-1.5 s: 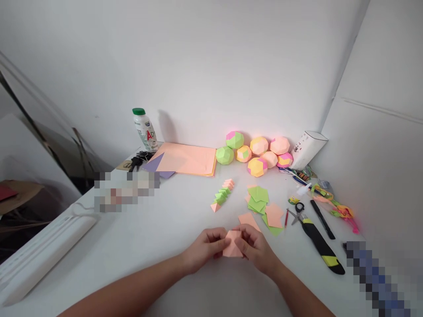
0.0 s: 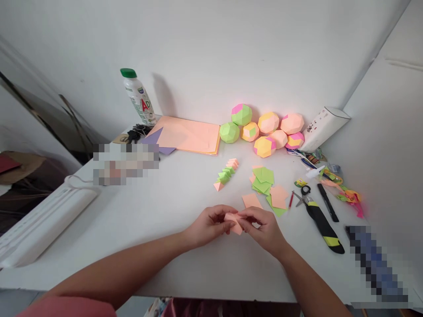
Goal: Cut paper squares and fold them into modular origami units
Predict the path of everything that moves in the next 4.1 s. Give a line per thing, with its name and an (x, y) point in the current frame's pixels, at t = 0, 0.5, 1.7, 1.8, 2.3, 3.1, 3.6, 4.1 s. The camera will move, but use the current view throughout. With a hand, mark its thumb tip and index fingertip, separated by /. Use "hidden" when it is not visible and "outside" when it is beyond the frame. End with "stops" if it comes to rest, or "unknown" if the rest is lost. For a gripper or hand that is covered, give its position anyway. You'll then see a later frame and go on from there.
peach origami paper: (234, 223) (234, 222) (237, 220) (238, 220) (236, 222) (234, 223) (232, 213) (234, 219)
left hand: (235, 223)/(239, 216) (236, 223)/(237, 215) (235, 221)/(243, 223) (235, 221)/(244, 221) (234, 223)/(238, 226) (232, 221)/(222, 226) (234, 215)/(232, 226) (235, 223)/(232, 231)
right hand: (240, 221)/(237, 219) (241, 220)/(238, 220) (239, 222)/(234, 219) (239, 222)/(235, 219) (238, 223)/(235, 226) (245, 221)/(241, 225) (244, 225)/(238, 217) (248, 225)/(241, 222)

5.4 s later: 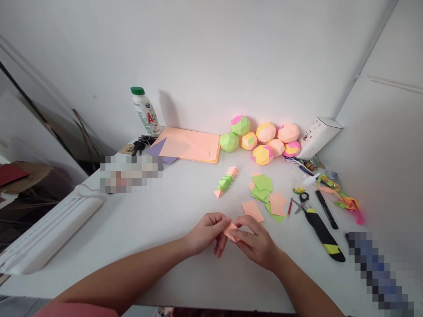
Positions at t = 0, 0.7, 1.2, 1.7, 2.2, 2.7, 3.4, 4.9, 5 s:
peach origami paper: (231, 232) (232, 231) (232, 234) (234, 230) (236, 227) stops
left hand: (232, 216)/(227, 233) (237, 223)/(233, 232) (240, 236)/(240, 237) (240, 235)/(237, 230) (238, 229)/(231, 237) (238, 227)/(228, 233) (233, 216)/(232, 227) (232, 233)/(238, 212) (232, 232)/(238, 211)
right hand: (238, 238)/(228, 235) (238, 236)/(231, 240) (236, 233)/(237, 238) (235, 230)/(240, 236) (236, 231)/(240, 238) (242, 231)/(249, 238) (241, 230)/(237, 237) (238, 234)/(242, 233) (238, 231)/(243, 230)

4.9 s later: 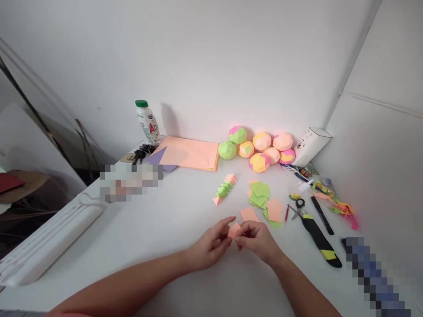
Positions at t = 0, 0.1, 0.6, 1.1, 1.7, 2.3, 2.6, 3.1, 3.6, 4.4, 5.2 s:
left hand: (230, 239)/(236, 218) (230, 238)/(236, 217) (232, 239)/(236, 218) (233, 235)/(237, 221) (234, 231)/(227, 242) (234, 228)/(230, 236) (234, 232)/(225, 239) (229, 221)/(225, 230) (232, 229)/(229, 238) (232, 231)/(228, 243) (232, 235)/(226, 244)
right hand: (236, 239)/(240, 239) (236, 237)/(241, 235) (232, 240)/(234, 221) (234, 240)/(234, 225) (233, 235)/(234, 225) (235, 230)/(236, 231) (232, 234)/(234, 231) (235, 236)/(231, 233) (235, 234)/(230, 237) (237, 229)/(237, 228) (240, 236)/(240, 233)

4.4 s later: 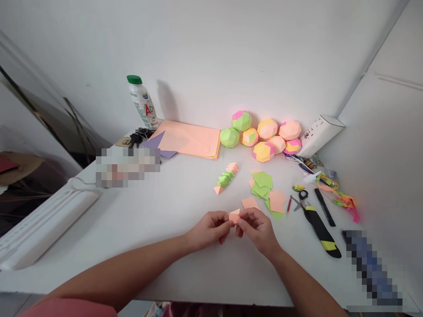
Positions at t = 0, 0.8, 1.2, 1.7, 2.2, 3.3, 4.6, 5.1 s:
peach origami paper: (234, 217) (236, 219) (235, 225) (236, 222) (237, 213) (216, 192) stops
green paper square: (263, 180) (263, 180) (263, 180) (263, 180) (263, 180) (262, 180) (232, 210) (231, 212)
left hand: (235, 222)/(230, 233) (234, 226)/(228, 234) (234, 222)/(233, 238) (234, 217)/(229, 222) (232, 225)/(217, 238) (235, 250)/(221, 249) (228, 207)/(236, 215) (232, 211)/(232, 216)
right hand: (239, 220)/(240, 219) (242, 226)/(242, 224) (245, 222)/(237, 223) (239, 222)/(239, 227) (242, 214)/(241, 218) (267, 188)/(260, 186) (235, 213)/(237, 217) (236, 211)/(239, 218)

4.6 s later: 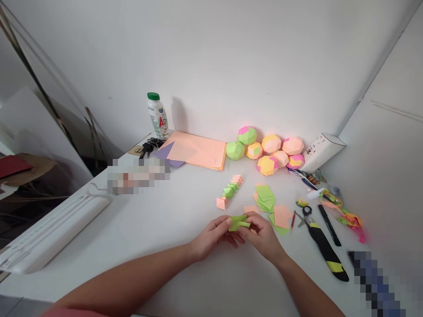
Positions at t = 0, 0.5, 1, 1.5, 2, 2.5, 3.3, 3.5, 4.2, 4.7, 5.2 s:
green paper square: (238, 223) (237, 225) (237, 225) (237, 227) (237, 226) (236, 230) (239, 232) (239, 233) (237, 227) (247, 222) (244, 228)
left hand: (234, 220)/(242, 228) (238, 225)/(237, 230) (238, 225)/(233, 232) (238, 224)/(233, 233) (240, 227)/(235, 236) (242, 234)/(238, 241) (236, 240)/(233, 243) (236, 243)/(233, 245) (239, 238)/(234, 239) (234, 222)/(229, 231) (237, 223)/(236, 230)
right hand: (240, 227)/(242, 231) (241, 225)/(244, 232) (242, 224)/(240, 231) (241, 225)/(240, 231) (241, 225)/(241, 231) (240, 228)/(240, 234) (242, 241)/(242, 241) (242, 244)/(242, 243) (237, 236)/(239, 240) (246, 228)/(248, 234) (240, 229)/(243, 237)

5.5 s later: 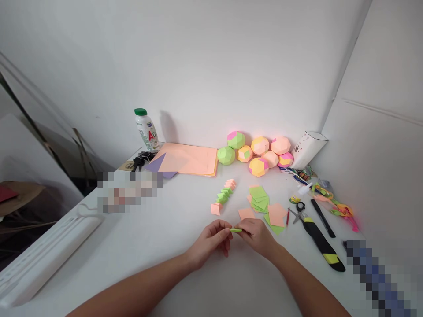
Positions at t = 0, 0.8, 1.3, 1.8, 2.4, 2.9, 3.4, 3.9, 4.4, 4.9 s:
green paper square: (236, 231) (229, 228) (228, 227) stops
left hand: (231, 228)/(230, 231) (229, 222)/(228, 230) (226, 219)/(226, 225) (226, 217)/(229, 224) (227, 219)/(229, 227) (229, 222)/(230, 229) (233, 228)/(232, 231) stops
right hand: (238, 228)/(234, 235) (242, 232)/(232, 226) (235, 238)/(228, 233) (233, 241)/(226, 227) (234, 237)/(227, 225) (236, 230)/(232, 233) (236, 228)/(234, 229) (235, 231)/(234, 228) (235, 230)/(234, 226) (235, 228)/(237, 207)

